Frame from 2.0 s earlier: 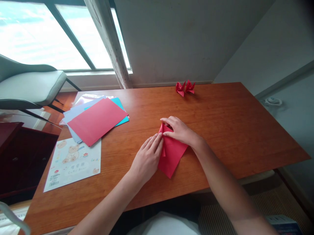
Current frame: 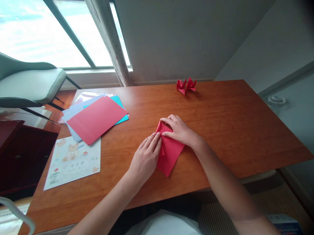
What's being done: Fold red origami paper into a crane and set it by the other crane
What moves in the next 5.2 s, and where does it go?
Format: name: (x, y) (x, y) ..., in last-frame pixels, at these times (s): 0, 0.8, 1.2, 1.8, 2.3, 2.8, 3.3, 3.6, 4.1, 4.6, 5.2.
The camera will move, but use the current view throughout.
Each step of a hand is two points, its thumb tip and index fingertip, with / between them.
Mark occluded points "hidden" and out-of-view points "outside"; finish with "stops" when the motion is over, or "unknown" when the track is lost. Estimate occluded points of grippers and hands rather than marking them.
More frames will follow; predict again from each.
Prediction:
right hand: (164, 132)/(159, 122) (163, 128)/(160, 120) (163, 128)/(160, 119) (160, 129)/(160, 119) (158, 126)/(160, 116) (159, 122)/(160, 113) (157, 125)/(160, 114) (157, 124)/(160, 114) (159, 121)/(160, 113) stops

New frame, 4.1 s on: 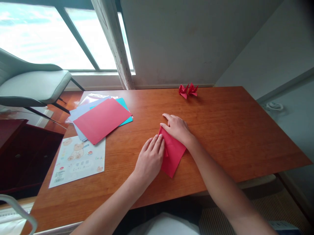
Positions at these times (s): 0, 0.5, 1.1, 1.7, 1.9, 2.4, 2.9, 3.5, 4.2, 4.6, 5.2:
right hand: (162, 124)/(163, 116) (162, 123)/(163, 115) (162, 123)/(163, 115) (164, 124)/(163, 116) (164, 124)/(163, 115) (164, 123)/(163, 115) (163, 124)/(163, 115) (164, 124)/(163, 115) (158, 132)/(163, 118) (161, 126)/(163, 116) (164, 120)/(164, 115)

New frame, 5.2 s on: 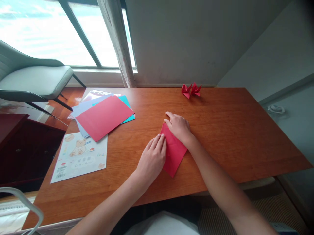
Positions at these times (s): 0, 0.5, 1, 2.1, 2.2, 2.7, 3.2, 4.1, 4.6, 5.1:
partly folded red origami paper: (171, 149) (172, 150) (172, 151) (172, 149) (172, 149) (172, 151) (172, 149) (165, 152) (161, 151) (162, 153)
left hand: (162, 150)/(166, 140) (162, 151)/(166, 139) (163, 151)/(166, 140) (164, 151)/(166, 144) (164, 151)/(166, 144) (164, 154)/(167, 148) (163, 154)/(169, 146) (148, 139)/(152, 137) (145, 137)/(145, 125) (150, 145)/(153, 136)
right hand: (166, 119)/(166, 114) (164, 122)/(166, 114) (162, 131)/(165, 116) (162, 128)/(165, 116) (162, 128)/(165, 116) (159, 135)/(164, 118) (165, 122)/(166, 113) (172, 126)/(168, 121) (169, 131)/(169, 131) (171, 136)/(174, 138)

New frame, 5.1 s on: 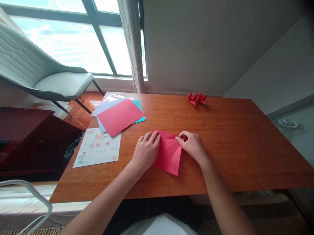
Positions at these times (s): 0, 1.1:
partly folded red origami paper: (167, 152) (162, 157)
left hand: (157, 144)/(161, 136) (157, 144)/(157, 142)
right hand: (177, 138)/(179, 140) (174, 153)/(163, 146)

